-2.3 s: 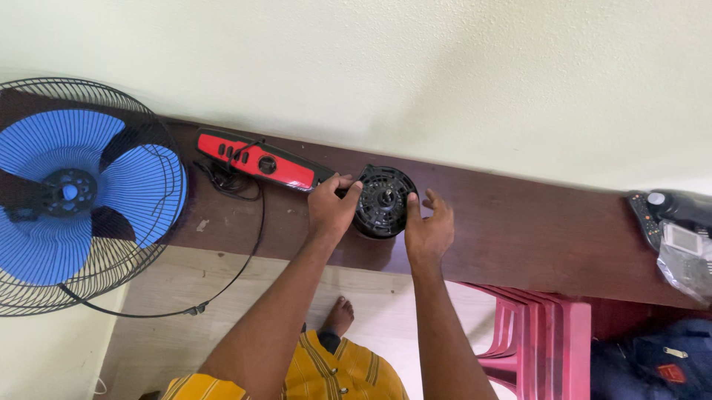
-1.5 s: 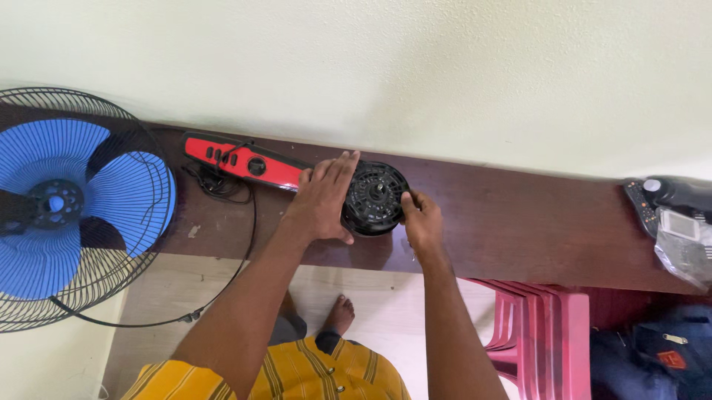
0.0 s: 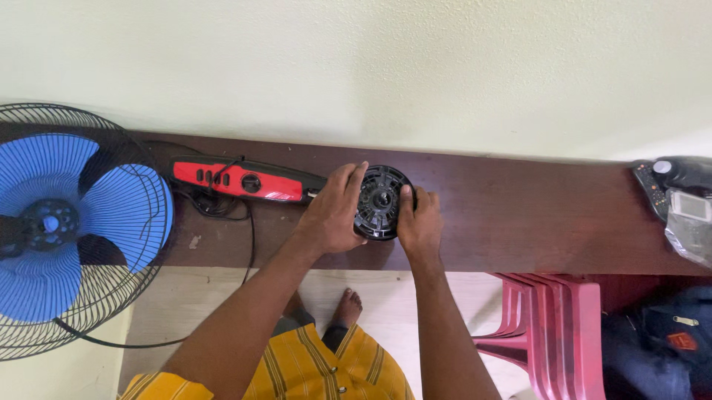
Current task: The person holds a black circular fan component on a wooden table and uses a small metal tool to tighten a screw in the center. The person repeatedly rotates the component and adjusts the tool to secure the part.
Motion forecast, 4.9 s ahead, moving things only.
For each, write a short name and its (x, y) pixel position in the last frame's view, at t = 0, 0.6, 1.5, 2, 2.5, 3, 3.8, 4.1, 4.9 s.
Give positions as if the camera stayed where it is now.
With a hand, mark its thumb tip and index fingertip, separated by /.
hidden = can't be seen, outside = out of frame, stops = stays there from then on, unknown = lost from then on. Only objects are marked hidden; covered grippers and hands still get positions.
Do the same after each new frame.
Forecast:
left hand: (367, 239)/(362, 164) (367, 248)/(359, 169) (362, 243)/(360, 169) (361, 253)/(357, 164) (350, 196)/(330, 203) (349, 189)/(336, 193) (352, 164)/(355, 189) (356, 154)/(357, 176) (362, 154)/(358, 174)
right hand: (407, 189)/(410, 190) (398, 192)/(412, 192) (399, 191)/(405, 200) (396, 191)/(406, 195) (397, 189)/(406, 195) (397, 184)/(405, 197) (403, 190)/(407, 199) (425, 166)/(424, 192) (413, 173)/(402, 189)

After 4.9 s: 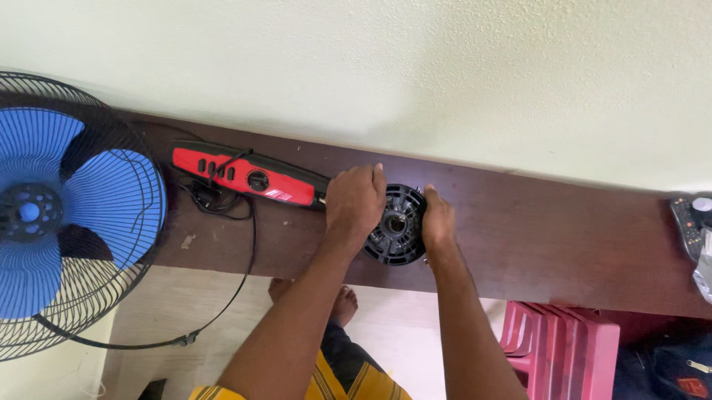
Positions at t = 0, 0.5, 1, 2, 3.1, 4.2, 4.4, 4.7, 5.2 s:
black fan motor housing with red control column: (395, 226) (392, 228) (396, 231) (398, 222) (387, 244) (387, 244) (387, 244) (390, 241) (394, 239)
small green and yellow screwdriver: hidden hidden hidden hidden (455, 228) (405, 255) (413, 262) (406, 231) (405, 240)
left hand: (380, 166)/(373, 186) (392, 171)/(373, 187) (405, 182)/(379, 195) (395, 176)/(380, 186) (373, 174)/(371, 172) (353, 193)/(362, 190) (371, 200)/(375, 194) (404, 259)/(391, 198) (394, 267)/(400, 231)
right hand: (431, 188)/(416, 203) (410, 183)/(404, 206) (412, 186)/(410, 214) (427, 188)/(413, 210) (447, 202)/(441, 202) (435, 223)/(432, 201) (424, 217)/(419, 200) (409, 239)/(411, 214) (394, 255)/(407, 236)

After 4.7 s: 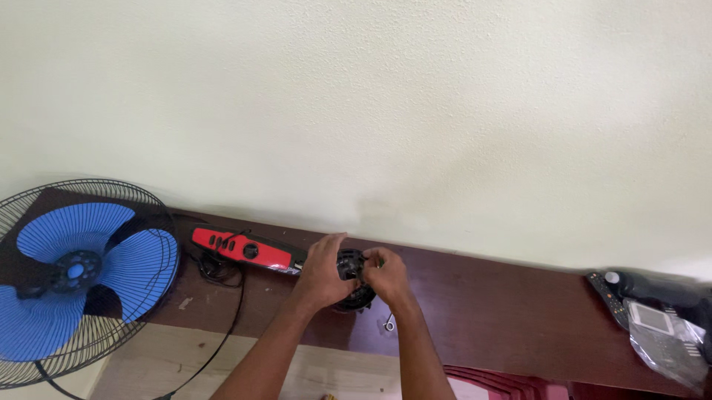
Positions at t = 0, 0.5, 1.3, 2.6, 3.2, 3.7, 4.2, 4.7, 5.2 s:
black fan motor housing with red control column: (353, 278) (357, 278) (356, 275) (353, 271) (356, 269) (360, 274) (360, 275) (364, 277) (367, 281)
left hand: (357, 282)/(345, 234) (351, 292)/(355, 263) (356, 294)/(357, 256) (354, 300)/(342, 236) (353, 300)/(341, 235) (354, 300)/(340, 235) (362, 298)/(342, 232) (319, 243)/(319, 248) (344, 236)/(345, 246)
right hand: (364, 271)/(367, 254) (352, 283)/(363, 270) (349, 281)/(361, 268) (352, 253)/(357, 256) (367, 256)/(370, 252) (385, 249)/(382, 279) (382, 248)/(376, 282) (392, 248)/(389, 282) (396, 256)/(389, 278)

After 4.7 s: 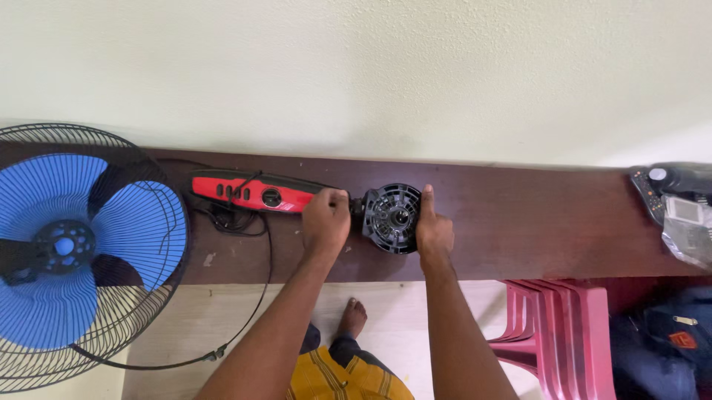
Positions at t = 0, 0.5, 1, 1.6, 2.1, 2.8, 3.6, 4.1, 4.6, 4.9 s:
small green and yellow screwdriver: hidden hidden hidden hidden (433, 229) (418, 197) (410, 196) stops
left hand: (344, 191)/(343, 195) (373, 180)/(370, 188) (372, 173)/(369, 195) (370, 178)/(368, 198) (397, 193)/(371, 196) (395, 187)/(361, 191) stops
right hand: (428, 188)/(420, 222) (431, 195)/(420, 217) (418, 185)/(405, 222) (417, 186)/(408, 224) (446, 204)/(428, 208) (428, 186)/(426, 178) (418, 189)/(416, 177) stops

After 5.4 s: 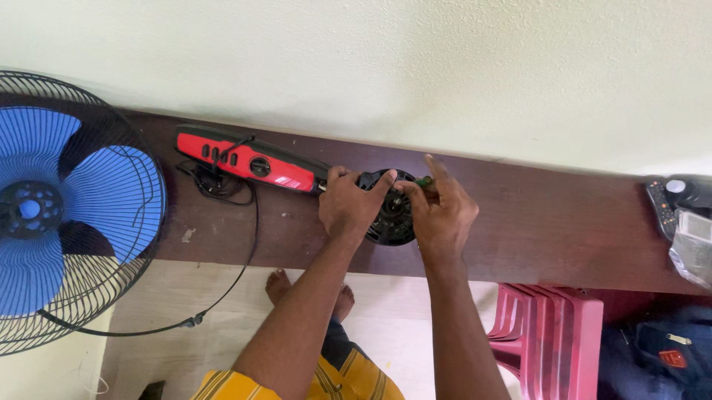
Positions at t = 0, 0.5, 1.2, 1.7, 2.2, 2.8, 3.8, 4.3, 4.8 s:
small green and yellow screwdriver: (421, 183) (413, 180) (401, 183) stops
right hand: (403, 180)/(418, 167) (401, 173)/(415, 179) (410, 166)/(414, 173) (410, 163)/(422, 179) (406, 165)/(423, 186) (411, 172)/(420, 176) (414, 174)/(419, 177) (406, 169)/(414, 178) (407, 170)/(415, 181)

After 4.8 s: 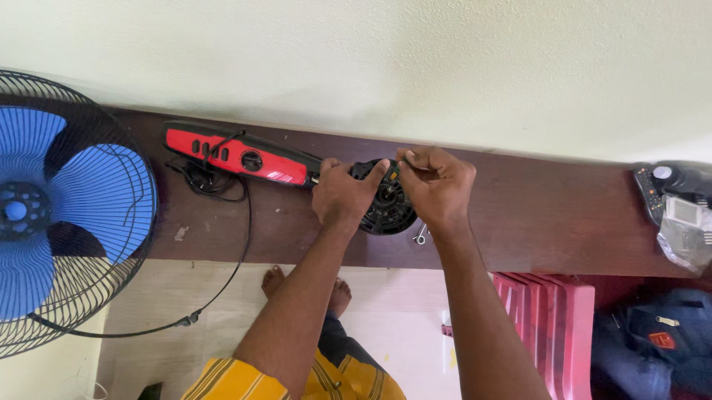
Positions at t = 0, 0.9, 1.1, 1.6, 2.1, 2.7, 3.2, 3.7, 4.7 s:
black fan motor housing with red control column: (387, 200) (380, 197) (379, 199) (381, 201) (383, 185) (370, 195) (368, 205) (374, 198) (376, 184)
small green and yellow screwdriver: (395, 174) hidden hidden hidden hidden hidden hidden hidden (402, 234)
left hand: (389, 164)/(352, 168) (382, 161)/(350, 171) (382, 163)/(349, 168) (384, 162)/(346, 167) (366, 197)/(347, 159) (371, 215)/(344, 171) (366, 196)/(341, 166) (382, 224)/(343, 158) (385, 218)/(344, 157)
right hand: (401, 158)/(410, 169) (399, 181)/(403, 198) (396, 182)/(401, 196) (402, 183)/(401, 193) (424, 170)/(398, 195) (409, 178)/(395, 203) (408, 185)/(399, 202) (412, 177)/(387, 206) (401, 205)/(398, 176)

